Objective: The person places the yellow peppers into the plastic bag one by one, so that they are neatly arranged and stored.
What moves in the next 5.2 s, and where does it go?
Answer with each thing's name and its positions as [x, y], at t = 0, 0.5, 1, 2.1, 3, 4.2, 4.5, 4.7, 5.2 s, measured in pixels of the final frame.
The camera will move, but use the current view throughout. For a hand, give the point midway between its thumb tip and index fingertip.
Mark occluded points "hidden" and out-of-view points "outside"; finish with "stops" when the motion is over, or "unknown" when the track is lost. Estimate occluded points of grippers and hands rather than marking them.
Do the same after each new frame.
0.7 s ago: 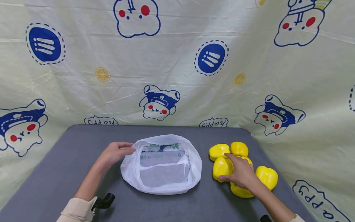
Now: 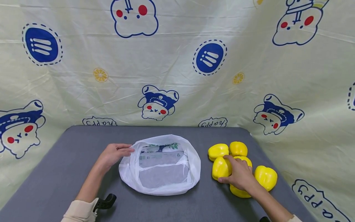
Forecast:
yellow bell pepper: [222, 169] [221, 169] [221, 168] [218, 162] [189, 144] [152, 152] [149, 154] [147, 155] [146, 156]
right hand: [226, 167] [226, 167] [226, 168] [222, 160] [194, 143] [158, 150] [154, 152] [153, 153] [152, 155]

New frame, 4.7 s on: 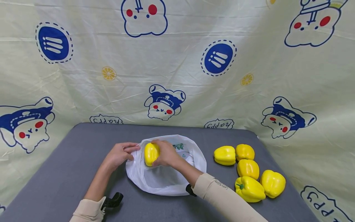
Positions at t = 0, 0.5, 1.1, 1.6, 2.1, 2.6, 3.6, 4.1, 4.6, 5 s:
right hand: [158, 153] [157, 154] [157, 154] [164, 147] [179, 141] [196, 140] [230, 158] [242, 171] [250, 180] [252, 185]

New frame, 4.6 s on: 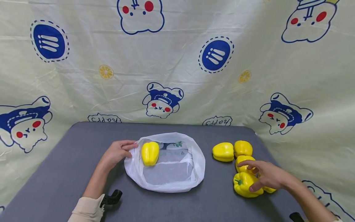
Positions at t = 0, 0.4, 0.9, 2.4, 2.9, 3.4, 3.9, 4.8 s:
yellow bell pepper: [248, 184] [247, 185] [246, 184] [227, 168] [213, 158] [196, 149] [188, 145] [172, 150]
right hand: [248, 175] [250, 180] [249, 180] [229, 162] [215, 153] [199, 145] [191, 140] [176, 145]

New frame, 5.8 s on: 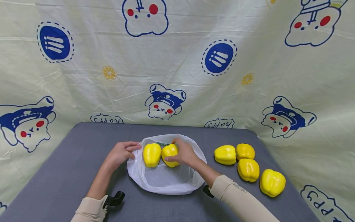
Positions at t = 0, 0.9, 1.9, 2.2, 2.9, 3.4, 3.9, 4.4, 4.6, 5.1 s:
right hand: [175, 150] [179, 152] [178, 152] [178, 151] [187, 147] [201, 147] [216, 148] [236, 151] [242, 153] [256, 158]

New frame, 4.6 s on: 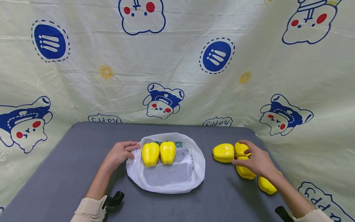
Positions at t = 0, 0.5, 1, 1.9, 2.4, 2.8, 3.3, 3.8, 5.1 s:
yellow bell pepper: [270, 181] [270, 181] [270, 181] [270, 180] [270, 180] [270, 180] [270, 179] [271, 179] [272, 173]
right hand: [241, 151] [254, 156] [264, 162] [270, 175] [269, 176] [269, 176] [270, 176] [271, 174] [272, 169]

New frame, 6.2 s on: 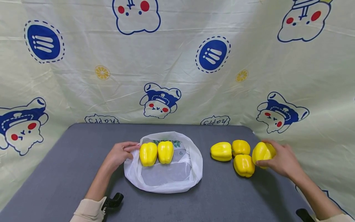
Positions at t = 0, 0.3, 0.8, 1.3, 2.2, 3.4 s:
yellow bell pepper: [264, 155] [259, 151] [247, 146] [231, 143] [208, 139] [184, 141]
right hand: [265, 151] [259, 148] [246, 144] [232, 140] [209, 136] [187, 140]

